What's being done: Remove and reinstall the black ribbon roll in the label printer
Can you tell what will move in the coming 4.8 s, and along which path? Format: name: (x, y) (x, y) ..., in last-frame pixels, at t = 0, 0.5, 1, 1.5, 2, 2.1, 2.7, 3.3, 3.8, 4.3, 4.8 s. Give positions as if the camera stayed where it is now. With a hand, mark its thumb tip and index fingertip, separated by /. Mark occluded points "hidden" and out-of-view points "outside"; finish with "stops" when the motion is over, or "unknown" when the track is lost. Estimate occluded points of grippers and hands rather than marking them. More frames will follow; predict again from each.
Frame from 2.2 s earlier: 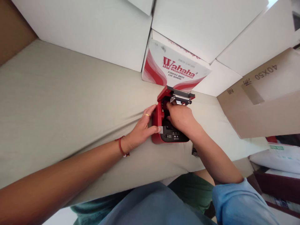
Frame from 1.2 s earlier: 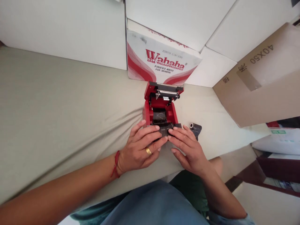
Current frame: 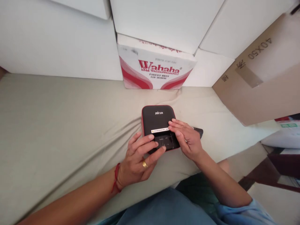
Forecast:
black ribbon roll: (157, 126) (157, 126) (157, 126) (158, 120) (162, 117) (164, 122) (173, 156) stops
black ribbon roll: (199, 133) (199, 133) (199, 133) (199, 133) (199, 133) (199, 133) (199, 133) (219, 155) (161, 123) (157, 119) (153, 124)
left hand: (152, 153)/(165, 149) (148, 139)/(141, 110) (149, 138)/(138, 106) (150, 138)/(143, 110) stops
right hand: (176, 131)/(166, 127) (176, 158)/(164, 150) (179, 158)/(167, 151) (163, 118)/(159, 119) (164, 123)/(161, 119) (166, 127)/(164, 124) (195, 126)/(194, 124) (218, 158)/(207, 148) (167, 126)/(161, 121) (161, 120)/(158, 115) (167, 146)/(157, 142)

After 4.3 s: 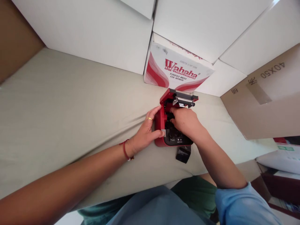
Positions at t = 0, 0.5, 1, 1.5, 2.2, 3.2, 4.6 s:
black ribbon roll: (171, 117) (174, 118) (174, 118) (174, 118) (174, 118) (174, 118) (203, 138)
left hand: (162, 133)/(162, 106) (163, 132)/(161, 106) (164, 140)/(173, 123) (169, 145)/(185, 143) (169, 145)/(183, 145) (163, 133)/(157, 102) (162, 131)/(160, 107)
right hand: (173, 119)/(170, 114) (182, 141)/(173, 136) (181, 155)/(173, 149) (204, 106)/(197, 98) (187, 128)/(178, 124) (187, 151)/(179, 147) (200, 131)/(196, 131)

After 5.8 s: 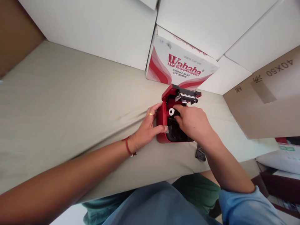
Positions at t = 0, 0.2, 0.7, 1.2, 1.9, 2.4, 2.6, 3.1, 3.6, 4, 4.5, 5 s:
left hand: (165, 128)/(164, 104) (165, 128)/(164, 103) (166, 128)/(164, 103) (164, 126)/(164, 108) (168, 141)/(182, 140) (167, 143)/(184, 141) (167, 138)/(178, 125) (165, 117)/(162, 100) (169, 131)/(165, 100) (171, 129)/(162, 100) (168, 129)/(163, 101) (168, 129)/(163, 101)
right hand: (178, 115)/(174, 110) (176, 113)/(171, 109) (177, 139)/(170, 127) (180, 152)/(175, 136) (201, 90)/(192, 83) (190, 125)/(179, 120) (190, 123)/(180, 120) (192, 132)/(182, 127) (191, 153)/(184, 139) (194, 147)/(184, 143) (182, 117)/(178, 118) (179, 120)/(176, 115)

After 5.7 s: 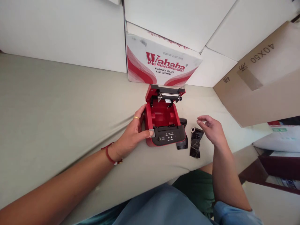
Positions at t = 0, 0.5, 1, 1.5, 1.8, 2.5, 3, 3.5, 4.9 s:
black ribbon roll: (197, 133) (198, 136) (174, 118) (164, 112) (164, 112) (168, 115) (170, 117) (162, 112) (162, 115)
left hand: (155, 131)/(150, 103) (155, 131)/(150, 103) (155, 131)/(150, 103) (156, 132)/(150, 103) (156, 131)/(151, 103) (153, 126)/(149, 104) (152, 125)/(150, 103) (153, 126)/(150, 104) (158, 143)/(171, 143)
right hand: (196, 121)/(196, 120) (199, 138)/(195, 135) (177, 120)/(170, 112) (166, 113)/(164, 112) (168, 114)/(166, 114) unknown

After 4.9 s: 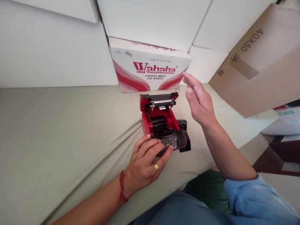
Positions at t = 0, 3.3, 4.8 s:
black ribbon roll: (182, 126) (185, 123) (157, 119)
right hand: (185, 88)/(177, 75) (183, 121)/(178, 120) (162, 120)/(157, 116)

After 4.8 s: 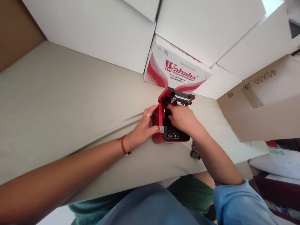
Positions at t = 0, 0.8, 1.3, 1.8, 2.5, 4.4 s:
black ribbon roll: (168, 113) (169, 118) (169, 118) (169, 118) hidden (203, 125)
left hand: (160, 128)/(160, 105) (160, 128)/(160, 105) (164, 141)/(175, 132) (163, 141)/(175, 140) (161, 135)/(170, 124) (161, 128)/(159, 103)
right hand: (171, 116)/(168, 111) (180, 135)/(175, 127) (174, 151)/(175, 132) (200, 100)/(199, 86) (182, 127)/(174, 120) (199, 128)/(203, 126)

